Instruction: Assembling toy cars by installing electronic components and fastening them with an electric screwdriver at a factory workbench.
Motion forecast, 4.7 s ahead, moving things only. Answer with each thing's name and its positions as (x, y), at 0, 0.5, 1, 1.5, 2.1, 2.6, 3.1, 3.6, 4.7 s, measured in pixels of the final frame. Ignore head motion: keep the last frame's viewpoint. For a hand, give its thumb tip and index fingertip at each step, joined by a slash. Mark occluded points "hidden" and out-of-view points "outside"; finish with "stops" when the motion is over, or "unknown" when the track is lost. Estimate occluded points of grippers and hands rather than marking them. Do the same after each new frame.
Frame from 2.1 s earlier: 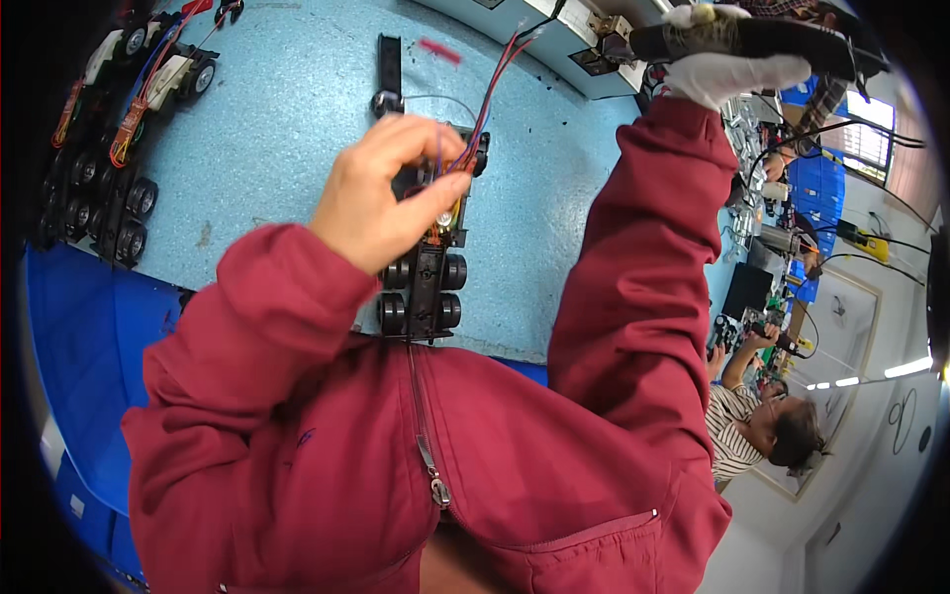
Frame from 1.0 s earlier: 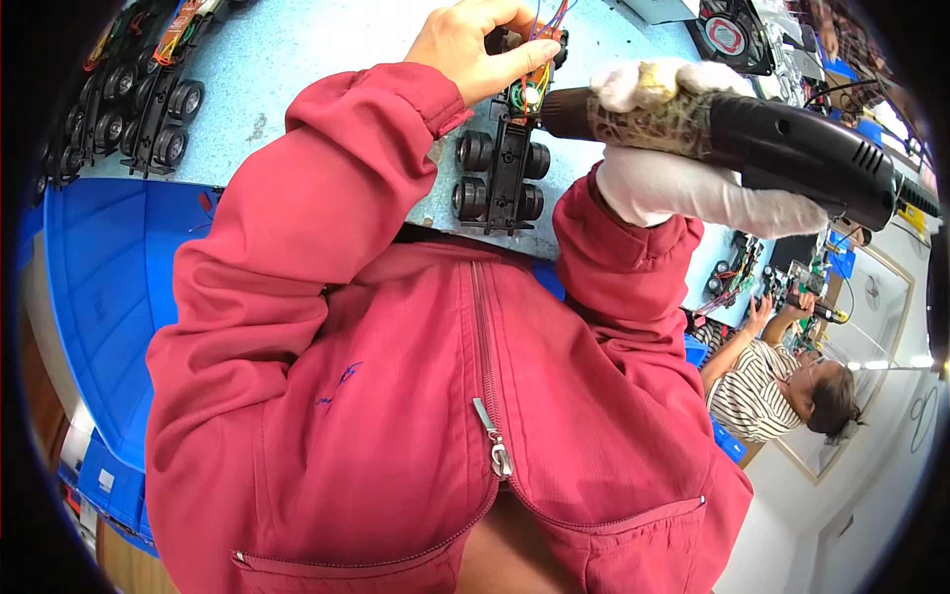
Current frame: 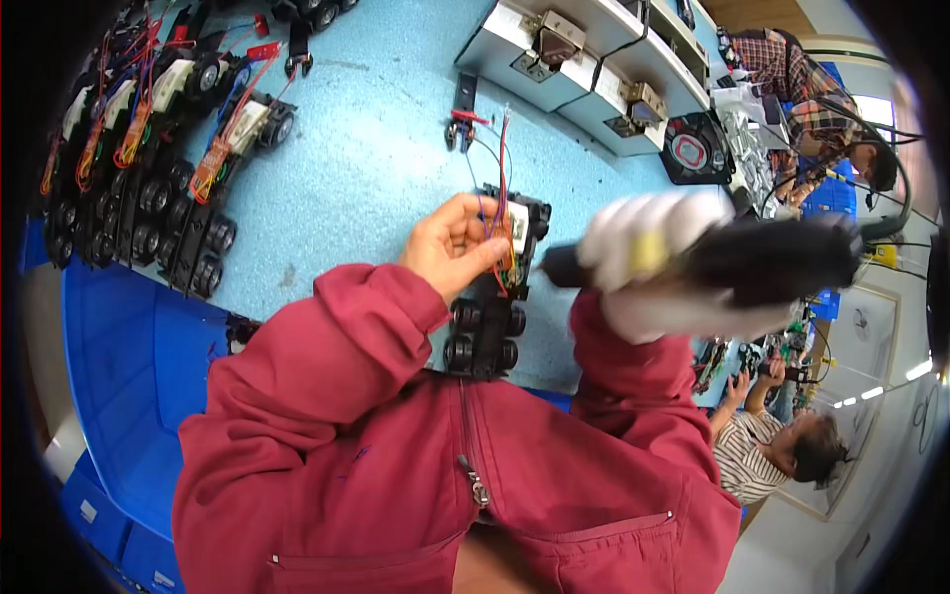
black electric screwdriver: (712, 260) (629, 26) (734, 297) (693, 263) (675, 284) (729, 74) (744, 131) (694, 294) (686, 345)
left hand: (503, 245)/(502, 211) (505, 269)/(505, 235) (517, 306)/(521, 247) (516, 299)/(521, 243) (520, 296)/(524, 242) (514, 304)/(522, 249) (512, 299)/(523, 245) (498, 283)/(523, 229) (522, 289)/(524, 206)
right hand: (791, 342)/(695, 252) (785, 3)/outside (804, 385)/(777, 288) (779, 345)/(705, 249) (733, 425)/(650, 238) (819, 101)/(726, 33) (848, 189)/(791, 116) (770, 371)/(706, 291) (683, 421)/(628, 299)

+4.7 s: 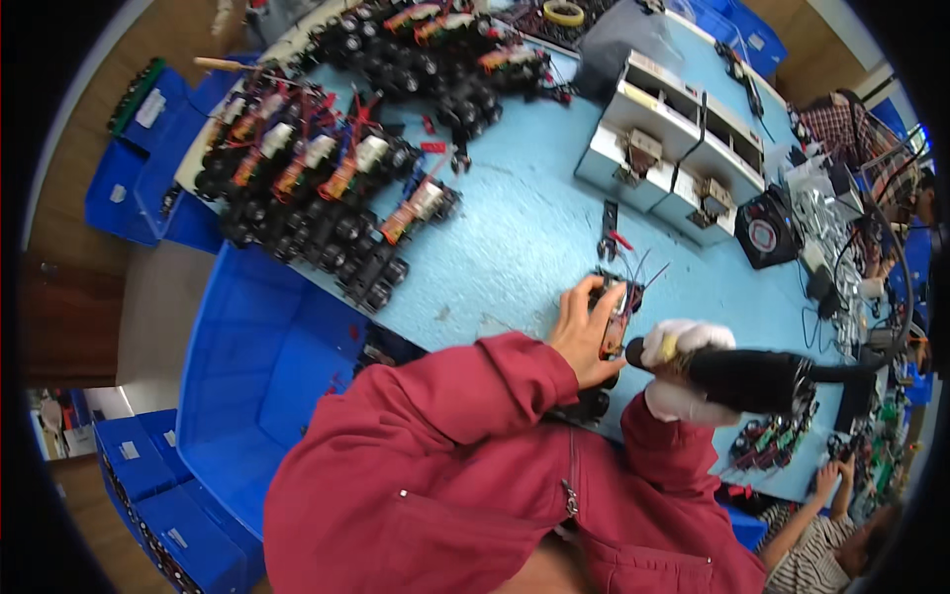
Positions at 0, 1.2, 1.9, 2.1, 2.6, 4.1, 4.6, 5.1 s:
black electric screwdriver: (727, 374) (809, 391) (660, 327) (658, 320) (651, 356) (656, 363) (717, 375) (703, 386)
black toy truck chassis with wired circuit board: (606, 339) (526, 69) hidden hidden hidden hidden hidden hidden
black toy truck chassis with wired circuit board: (753, 443) (766, 423) (638, 376) (632, 385) (605, 351) (608, 352) (602, 349) (601, 342)
left hand: (617, 357)/(619, 285) (528, 81)/(538, 50) (621, 415)/(640, 418) (628, 408)/(631, 397) (549, 354)/(554, 351) (555, 371)/(565, 370) (577, 366)/(586, 356) (581, 350)/(585, 341)
right hand: (726, 438)/(684, 343) (783, 405)/(787, 413) (636, 356)/(640, 352) (632, 345)/(634, 345) (637, 341)/(624, 343) (642, 349)/(632, 350) (770, 388)/(725, 341) (729, 442)/(703, 363)

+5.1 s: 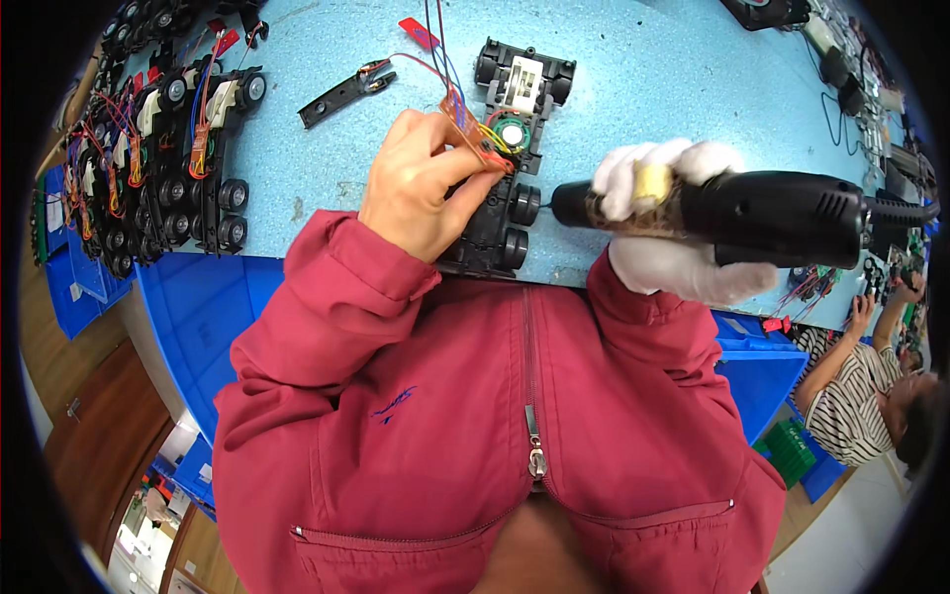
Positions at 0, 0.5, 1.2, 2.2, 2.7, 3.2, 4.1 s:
black electric screwdriver: (705, 209) hidden (782, 99) (683, 91) hidden hidden (754, 98)
black toy truck chassis with wired circuit board: (505, 160) (496, 160) (515, 142) (519, 139) (510, 134) (511, 148) (519, 130)
left hand: (493, 177)/(489, 164) (482, 175)/(468, 123) (501, 151)/(477, 79) (503, 148)/(481, 78) (505, 148)/(477, 87) (498, 171)/(475, 106) (505, 142)/(480, 80)

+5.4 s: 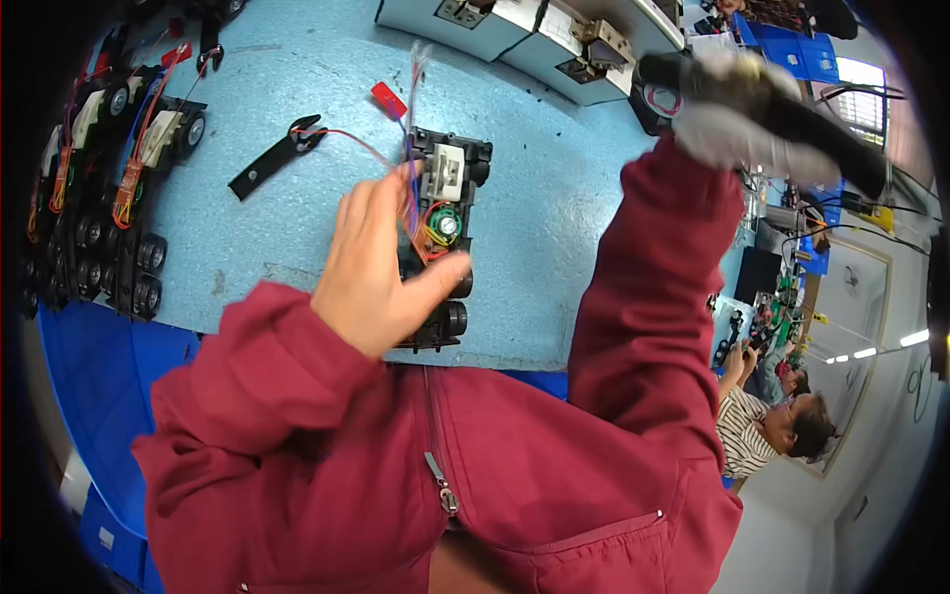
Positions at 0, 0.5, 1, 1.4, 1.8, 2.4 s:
black electric screwdriver: (757, 111) (747, 109) (725, 83) (676, 201) (619, 224) (585, 191)
left hand: (442, 252)/(412, 171) (441, 173)/(454, 149) (443, 165)/(454, 152) (455, 156)/(465, 137) (455, 157)/(464, 137) (448, 163)/(458, 145)
right hand: (809, 169)/(759, 72) (821, 198)/(766, 82) (783, 132)/(733, 51) (779, 267)/(714, 166) (732, 309)/(642, 187) (704, 290)/(530, 133)

